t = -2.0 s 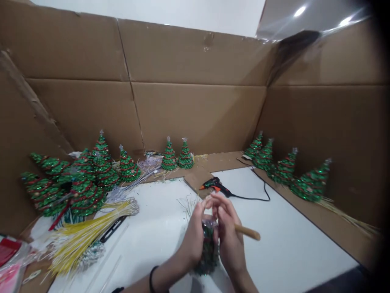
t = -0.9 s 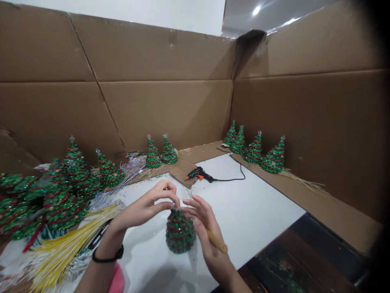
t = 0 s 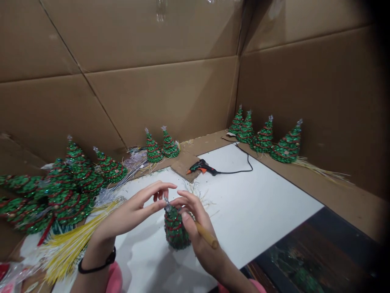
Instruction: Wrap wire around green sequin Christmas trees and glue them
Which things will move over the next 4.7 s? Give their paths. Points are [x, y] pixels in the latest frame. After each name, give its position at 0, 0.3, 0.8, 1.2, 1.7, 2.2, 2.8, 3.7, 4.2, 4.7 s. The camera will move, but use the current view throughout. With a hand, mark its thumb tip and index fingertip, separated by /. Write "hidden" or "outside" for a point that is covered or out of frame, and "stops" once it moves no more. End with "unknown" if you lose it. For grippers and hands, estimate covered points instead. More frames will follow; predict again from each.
green sequin Christmas tree with wires: [176, 226] [179, 226] [177, 230] [177, 230] [177, 230] [173, 232] [201, 168] [225, 171] [230, 183] [233, 178]
wooden-handled awl: [207, 235] [227, 222] [238, 211] [251, 244] [271, 240] [177, 228] [270, 127] [297, 155] [301, 165] [293, 175]
left hand: [163, 201]/[173, 187] [163, 202]/[173, 189] [169, 211]/[172, 201] [162, 212]/[165, 211] [29, 207]/[43, 207] [114, 184]/[96, 158] [154, 181]/[174, 166] [193, 201]/[194, 208] unknown
right hand: [185, 212]/[179, 194] [195, 207]/[188, 194] [210, 206]/[199, 180] [209, 229]/[198, 188] [223, 215]/[212, 193] [163, 218]/[163, 200] [234, 105]/[218, 121] [275, 135]/[258, 145] [284, 147]/[265, 156] [276, 152]/[260, 149]

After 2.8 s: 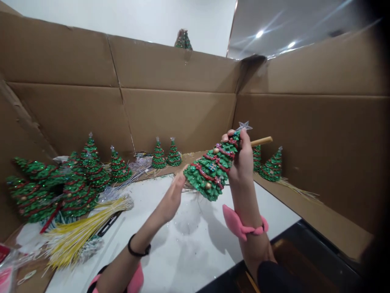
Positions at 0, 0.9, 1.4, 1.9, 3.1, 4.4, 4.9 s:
green sequin Christmas tree with wires: [213, 167] [227, 176] [230, 186] [233, 182] [246, 190] [227, 190] [227, 185]
wooden-handled awl: [261, 142] [277, 163] [280, 173] [275, 179] [308, 180] [280, 173] [276, 173]
left hand: [181, 171]/[191, 165] [201, 196]/[200, 204] unknown
right hand: [241, 127]/[231, 135] [263, 150]/[253, 156] [269, 160]/[257, 166] [264, 162]/[253, 160] [293, 161]/[280, 165] [264, 159]/[252, 165] [261, 158]/[253, 163]

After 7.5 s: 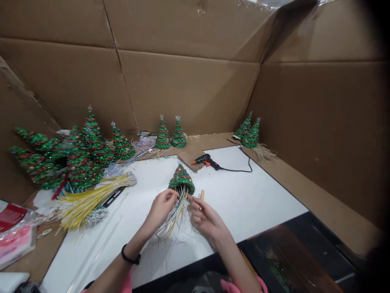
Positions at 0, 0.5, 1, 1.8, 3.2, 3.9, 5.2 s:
wooden-handled awl: [202, 196] [197, 195] [196, 195] [199, 197] [198, 196] [199, 198] [201, 183]
left hand: [179, 194]/[179, 198] [180, 193]/[181, 191] [177, 187]/[175, 193] [185, 195]/[185, 194] [184, 194]/[182, 199] [192, 190]/[188, 195] [188, 190]/[185, 195]
right hand: [193, 198]/[189, 196] [190, 193]/[197, 200] [188, 194]/[197, 204] [193, 200]/[190, 199] [191, 201]/[189, 202] [191, 202]/[192, 204] [195, 186]/[195, 185]

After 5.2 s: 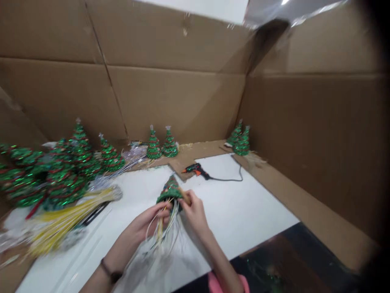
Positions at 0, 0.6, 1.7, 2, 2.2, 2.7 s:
wooden-handled awl: [185, 196] [192, 208] [193, 197] [183, 211] stops
left hand: [169, 205]/[167, 210] [169, 209]/[167, 212] [169, 209]/[161, 216] stops
right hand: [178, 199]/[179, 199] [184, 205]/[183, 212] [187, 203]/[185, 207] [177, 214]/[177, 215] [178, 212]/[181, 220] [175, 215]/[179, 221]

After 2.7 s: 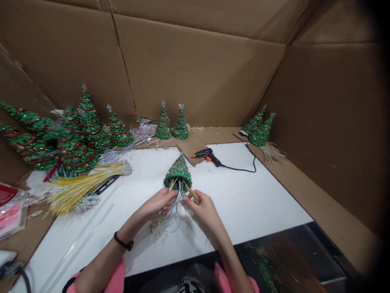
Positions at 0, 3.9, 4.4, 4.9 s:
green sequin Christmas tree with wires: [179, 173] [305, 145] stops
wooden-handled awl: [194, 195] [308, 119] [179, 111] [198, 67]
green sequin Christmas tree with wires: [180, 124] [180, 124] [181, 125] [191, 94]
right hand: [186, 197]/[189, 202] [309, 106]/[313, 104] [180, 109]/[178, 102] [192, 64]/[192, 66]

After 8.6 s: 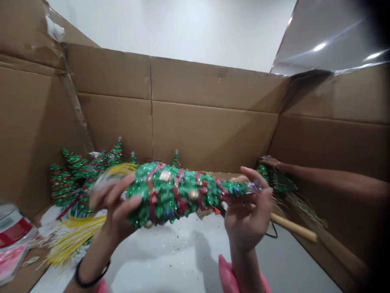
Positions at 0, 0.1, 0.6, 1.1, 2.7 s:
wooden-handled awl: [294, 228] [288, 206] [276, 187] [270, 185] [258, 182]
green sequin Christmas tree with wires: [183, 193] [185, 192] [188, 191] [189, 194] [197, 200]
left hand: [147, 209]/[143, 190] [160, 211]/[154, 175] [172, 227]/[164, 173] [169, 232]/[163, 178] [176, 194]/[196, 210]
right hand: [266, 185]/[244, 171] [262, 178]/[235, 165] [259, 168]/[233, 168] [253, 166]/[230, 169] [244, 163]/[228, 164]

